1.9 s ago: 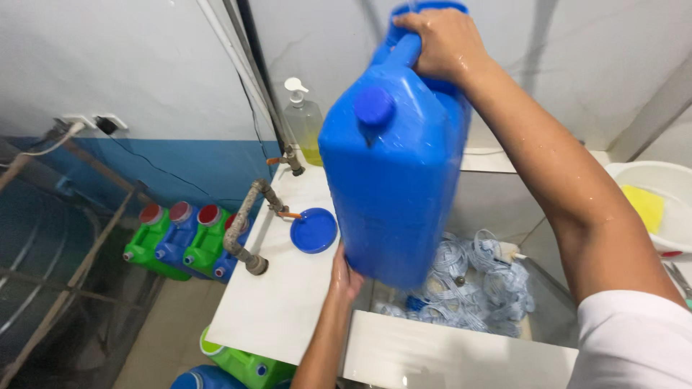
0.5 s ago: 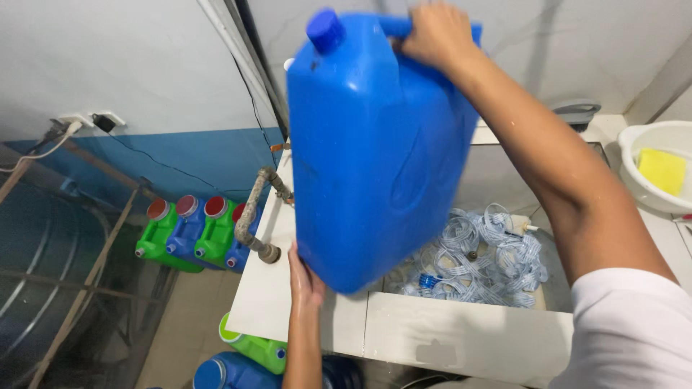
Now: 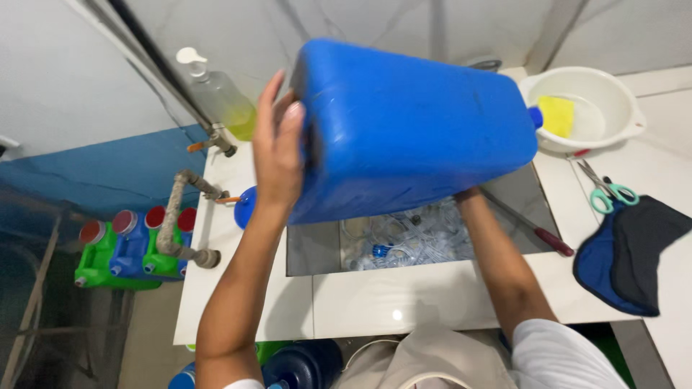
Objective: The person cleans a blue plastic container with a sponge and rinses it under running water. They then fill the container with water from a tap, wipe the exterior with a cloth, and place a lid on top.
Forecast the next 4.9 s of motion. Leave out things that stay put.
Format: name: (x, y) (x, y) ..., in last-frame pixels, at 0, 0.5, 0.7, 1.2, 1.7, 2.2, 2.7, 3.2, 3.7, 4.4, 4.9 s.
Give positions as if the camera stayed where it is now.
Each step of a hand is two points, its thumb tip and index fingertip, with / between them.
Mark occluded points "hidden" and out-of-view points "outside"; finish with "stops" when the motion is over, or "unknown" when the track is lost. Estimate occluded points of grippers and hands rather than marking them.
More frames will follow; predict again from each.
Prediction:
large blue plastic container: (405, 130) (410, 97) (420, 120) (396, 198) (390, 192) (392, 190) (389, 192) (311, 150) (293, 156) (258, 104) (301, 130)
left hand: (294, 109)/(278, 72) (413, 14)/(412, 1) (258, 85)/(252, 76) (376, 188)/(362, 181) (365, 167)/(349, 158) (374, 161)/(359, 161) (335, 198)/(340, 198) (267, 242)/(285, 233) (214, 255)/(233, 246) (184, 228)/(210, 216) (207, 234)/(232, 218)
right hand: (431, 132)/(427, 124) (415, 117)/(417, 103) (481, 106)/(493, 86) (369, 155)/(372, 149) (358, 112)/(351, 117) (353, 112)/(357, 117) (368, 161)/(356, 132) (286, 31)/(298, 14) (284, 33)/(302, 17) outside unknown

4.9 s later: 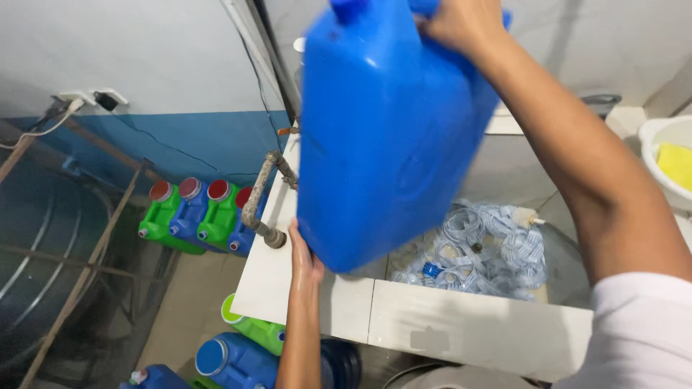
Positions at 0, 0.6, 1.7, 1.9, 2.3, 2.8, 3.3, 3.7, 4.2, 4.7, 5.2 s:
large blue plastic container: (389, 135) (505, 144) (569, 157) (568, 161) (564, 168) (545, 146) (600, 154) (664, 161) outside outside outside
orange valve lever: (305, 188) (305, 188) (277, 170) (282, 170) (283, 171) (311, 188) stops
left hand: (281, 217)/(303, 207) (327, 113)/(329, 111) (281, 160)/(274, 153) (284, 162)/(272, 154) (289, 164)/(271, 153) (337, 152)/(326, 144) (469, 212)/(462, 168) (565, 218)/(524, 148) outside outside outside

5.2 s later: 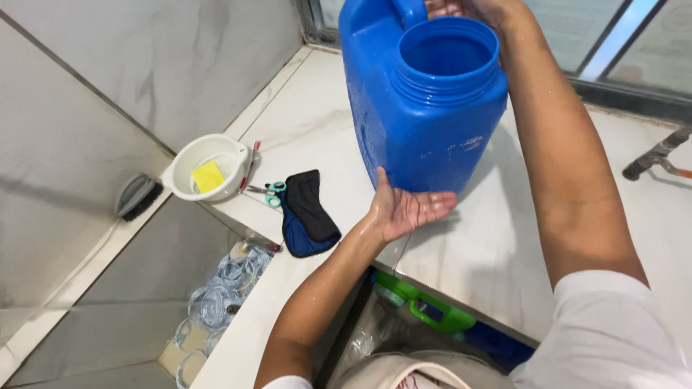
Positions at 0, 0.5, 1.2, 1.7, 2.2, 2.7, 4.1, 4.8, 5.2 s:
large blue plastic container: (424, 108) (424, 101) (404, 140) stops
round blue lid: outside outside outside outside (77, 323) (27, 310) (241, 266) outside outside
left hand: (380, 164)/(440, 184) (389, 169)/(434, 195) (274, 222)/(280, 217) outside (64, 308)/(81, 297) (75, 316)/(78, 303) (240, 257)/(234, 239) outside outside
right hand: outside/(421, 5) (494, 98)/(476, 93) (355, 210)/(352, 209) (103, 283)/(103, 285) (20, 297)/(24, 303) (95, 305)/(79, 304) (311, 271)/(321, 241) outside outside

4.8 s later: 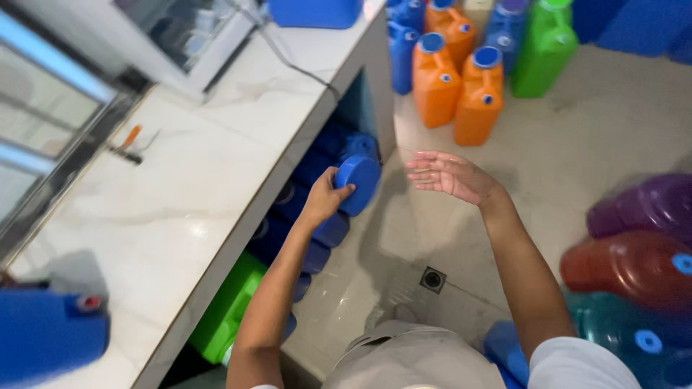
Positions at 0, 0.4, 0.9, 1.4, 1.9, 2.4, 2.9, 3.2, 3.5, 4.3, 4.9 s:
round blue lid: (358, 184) (424, 146) (481, 133) (425, 102) (256, 190) (74, 363) (87, 238) (118, 161) (116, 159) (126, 173) (91, 211)
printed plastic seal band: hidden hidden hidden hidden hidden hidden hidden hidden hidden (148, 127) (123, 209)
left hand: (349, 193)/(338, 179) (411, 155)/(406, 143) (459, 156)/(458, 146) (405, 136)/(395, 127) (256, 210)/(246, 212) (102, 375)/(110, 369) (119, 258)/(125, 254) (140, 184)/(147, 183) (135, 186)/(142, 184) (130, 182)/(141, 176) (110, 211)/(119, 208)
right hand: (431, 170)/(417, 164) (480, 165)/(476, 150) (502, 162)/(501, 138) (466, 123)/(461, 111) (330, 149)/(321, 139) (175, 221)/(165, 221) (194, 129)/(191, 132) (192, 72)/(187, 67) (178, 70)/(169, 59) (151, 116)/(142, 114) (133, 200)/(121, 201)

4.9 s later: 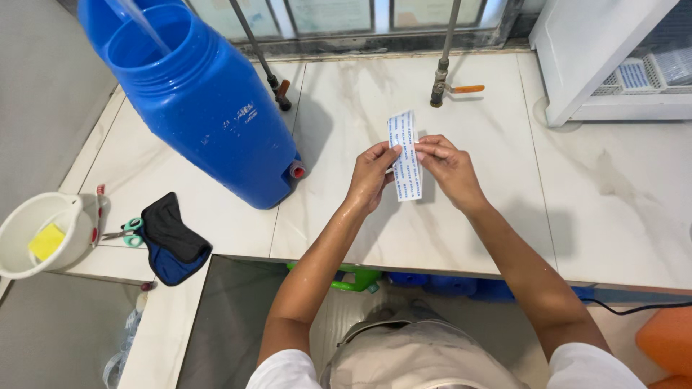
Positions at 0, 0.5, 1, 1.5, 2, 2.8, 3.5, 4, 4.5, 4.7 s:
round blue lid: (402, 158) (390, 133) (412, 147) (425, 150) (482, 141) (532, 121) (517, 113) (496, 102) (417, 123) (400, 121)
printed plastic seal band: (405, 156) (392, 139) (409, 145) (425, 149) (482, 140) (532, 120) (514, 113) (495, 101) (418, 122) (401, 119)
left hand: (398, 148)/(405, 151) (363, 131)/(373, 126) (395, 148)/(405, 149) (419, 154)/(428, 153) (476, 139)/(483, 141) (536, 121)/(538, 125) (522, 109)/(524, 119) (490, 96)/(496, 100) (404, 111)/(412, 106) (389, 107)/(396, 104)
right hand: (419, 159)/(412, 147) (430, 168)/(421, 137) (433, 142)/(437, 122) (449, 136)/(435, 130) (503, 136)/(493, 119) (546, 107)/(542, 90) (531, 97)/(520, 74) unknown

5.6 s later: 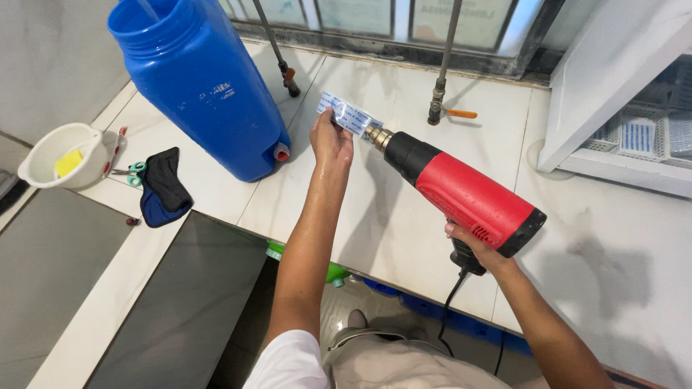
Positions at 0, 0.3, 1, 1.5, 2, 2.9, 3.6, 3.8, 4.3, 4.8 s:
round blue lid: (346, 116) (346, 116) (344, 118) (350, 125) (359, 137) (325, 114) (328, 92) (342, 97) (357, 133) (321, 143)
printed plastic seal band: (346, 113) (346, 114) (344, 131) (325, 133) (341, 134) (325, 106) (335, 89) (362, 97) (350, 120) (324, 141)
red and black heat gun: (465, 197) (460, 194) (489, 198) (501, 179) (497, 158) (451, 188) (477, 202) (469, 199) (509, 176) (545, 173)
left hand: (327, 108)/(332, 104) (326, 109)/(331, 105) (308, 112)/(317, 109) (313, 120)/(322, 117) (335, 131)/(348, 125) (301, 120)/(320, 107) (347, 111)/(343, 99) (362, 131)/(361, 118) (328, 150)/(337, 136) (333, 162)/(334, 154)
right hand: (446, 227)/(450, 214) (439, 225)/(445, 211) (471, 234)/(465, 221) (489, 216)/(475, 211) (490, 201)/(473, 196) (433, 223)/(436, 209) (448, 233)/(448, 218) (443, 233)/(447, 220) (485, 221)/(477, 206) (518, 214)/(509, 184)

